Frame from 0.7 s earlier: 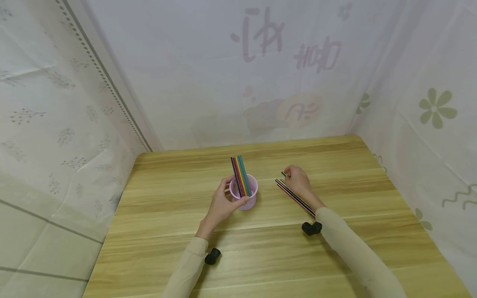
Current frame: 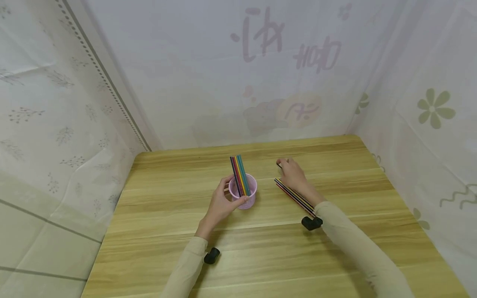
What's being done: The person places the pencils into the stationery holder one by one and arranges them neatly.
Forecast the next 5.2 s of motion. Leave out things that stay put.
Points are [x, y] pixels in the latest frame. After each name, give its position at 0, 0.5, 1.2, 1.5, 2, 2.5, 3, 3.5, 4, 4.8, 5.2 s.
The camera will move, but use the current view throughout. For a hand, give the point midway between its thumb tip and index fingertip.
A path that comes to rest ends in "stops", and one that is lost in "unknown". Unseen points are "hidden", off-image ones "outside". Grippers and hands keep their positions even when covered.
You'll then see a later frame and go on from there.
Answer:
black and yellow striped pencil: [297, 185] [284, 176] [260, 159] [250, 151] [240, 164] [237, 174] [235, 176] stops
right hand: [275, 167] [263, 155] [249, 135] [242, 127] [232, 142] [226, 153] [230, 161] [249, 154] [265, 153] [278, 167] [282, 177]

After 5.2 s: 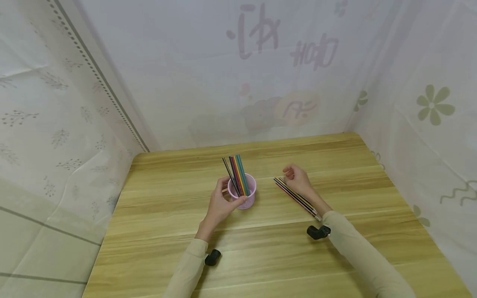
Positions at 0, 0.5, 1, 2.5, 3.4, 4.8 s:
black and white striped pencil: [299, 195] [300, 194] [301, 192] [264, 156] [238, 164] [234, 176]
right hand: [281, 176] [282, 181] [282, 176] [255, 133] [231, 142] [227, 161]

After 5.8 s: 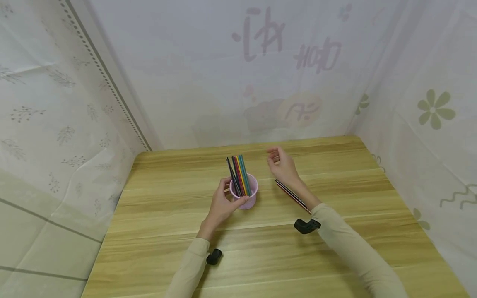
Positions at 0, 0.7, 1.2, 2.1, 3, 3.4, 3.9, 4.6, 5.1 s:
yellow pencil: [298, 197] [298, 197] [298, 197] [298, 197] [297, 187] [290, 177] [278, 165] [253, 156] [251, 167]
right hand: [263, 156] [273, 164] [277, 173] [280, 180] [275, 169] [267, 156] [259, 143] [245, 134] [242, 143]

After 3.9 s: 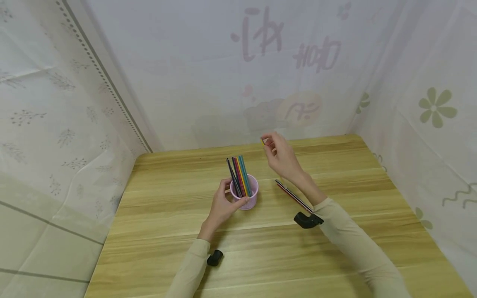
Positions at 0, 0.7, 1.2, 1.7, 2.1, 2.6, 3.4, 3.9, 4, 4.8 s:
yellow pencil: [277, 164] [253, 155] [251, 167] [247, 176] stops
right hand: [258, 143] [244, 133] [242, 143] [242, 154] [254, 155] [267, 163] [276, 179] [278, 183] [278, 183] [275, 175]

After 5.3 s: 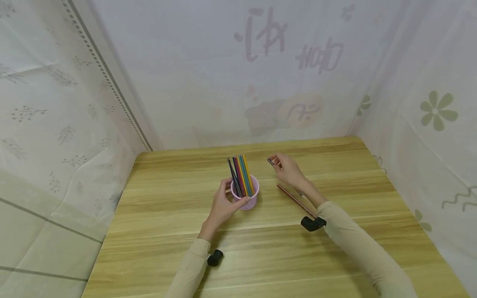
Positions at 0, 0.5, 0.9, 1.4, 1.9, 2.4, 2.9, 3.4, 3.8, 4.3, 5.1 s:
dark blue striped pencil: [285, 178] [275, 168] [267, 158] [254, 155] [245, 168] [242, 175] [239, 177] stops
right hand: [268, 163] [260, 152] [257, 141] [249, 137] [238, 149] [234, 161] [233, 165] [240, 165] [254, 163] [270, 166] [277, 184]

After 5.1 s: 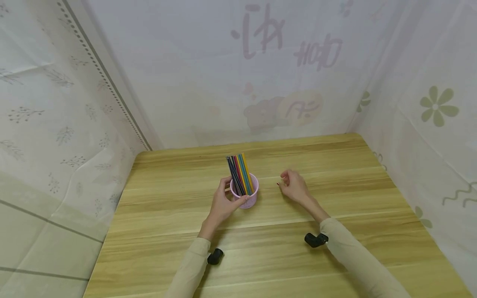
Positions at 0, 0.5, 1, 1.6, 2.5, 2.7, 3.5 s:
red striped pencil: [299, 202] [298, 201] [293, 203] [281, 192] [254, 159] [249, 158] [241, 173]
right hand: [276, 182] [277, 188] [273, 188] [264, 174] [249, 139] [247, 138] [235, 155]

